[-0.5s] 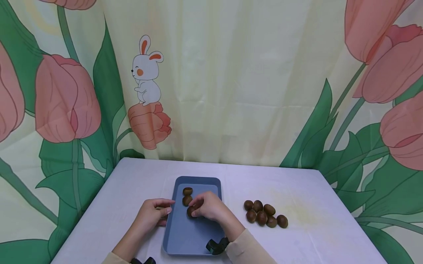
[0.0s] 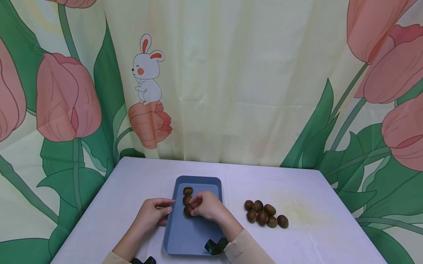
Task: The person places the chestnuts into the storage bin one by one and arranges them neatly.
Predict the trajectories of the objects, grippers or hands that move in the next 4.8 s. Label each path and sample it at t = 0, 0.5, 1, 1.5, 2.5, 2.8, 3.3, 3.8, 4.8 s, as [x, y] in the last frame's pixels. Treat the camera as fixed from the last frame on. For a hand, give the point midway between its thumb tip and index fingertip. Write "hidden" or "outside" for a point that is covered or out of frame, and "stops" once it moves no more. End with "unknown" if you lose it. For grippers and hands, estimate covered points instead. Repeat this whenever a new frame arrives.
right hand: [192, 212] [192, 210] [193, 210] [201, 206] [224, 203] [233, 206] [245, 208] [256, 212] [279, 215]

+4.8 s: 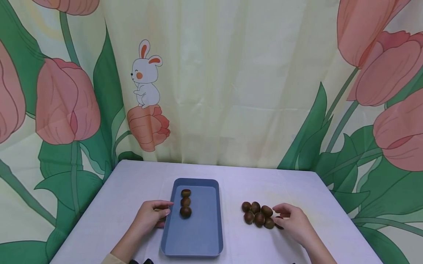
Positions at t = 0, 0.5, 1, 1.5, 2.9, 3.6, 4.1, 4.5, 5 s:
brown chestnut: [279, 222] [279, 221] [279, 221] [279, 221] [271, 215] [261, 212] [250, 208] [243, 207] [233, 208]
right hand: [276, 215] [280, 221] [279, 221] [279, 221] [273, 215] [263, 213] [252, 210] [243, 208] [233, 208]

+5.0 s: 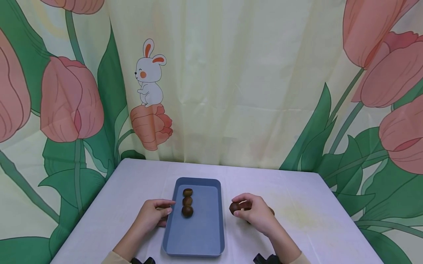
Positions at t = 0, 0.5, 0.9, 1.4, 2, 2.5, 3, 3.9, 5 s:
brown chestnut: [235, 208] [224, 207] [216, 210] [205, 215] [196, 221] [192, 229] [189, 230] [187, 224] [186, 223]
right hand: [235, 209] [224, 207] [215, 210] [204, 216] [194, 223] [191, 232] [188, 232] [187, 226] [194, 221]

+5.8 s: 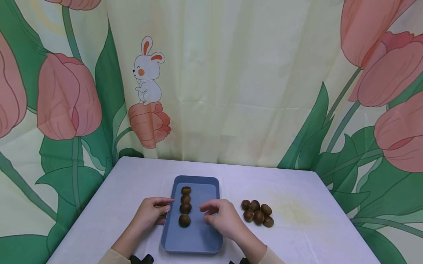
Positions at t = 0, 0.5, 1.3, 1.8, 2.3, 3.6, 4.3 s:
right hand: [203, 216] [219, 213] [245, 212] [259, 213] [270, 213] [271, 222] [270, 222]

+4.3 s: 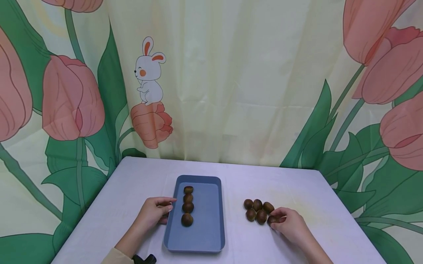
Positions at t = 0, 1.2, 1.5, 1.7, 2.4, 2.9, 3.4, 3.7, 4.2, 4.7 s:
brown chestnut: [272, 221] [267, 214] [259, 213] [253, 213] [233, 212] [215, 215] [200, 224] [195, 228] [192, 233] [189, 234]
right hand: [273, 222] [269, 216] [261, 214] [255, 214] [234, 214] [215, 216] [200, 226] [194, 231] [192, 236] [190, 238]

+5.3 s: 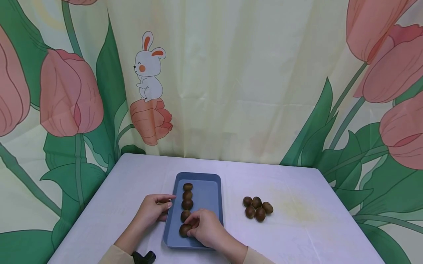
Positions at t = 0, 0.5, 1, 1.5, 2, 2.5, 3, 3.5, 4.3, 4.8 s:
right hand: [187, 233] [192, 229] [199, 223] [209, 219] [223, 215] [241, 212] [255, 208] [267, 205] stops

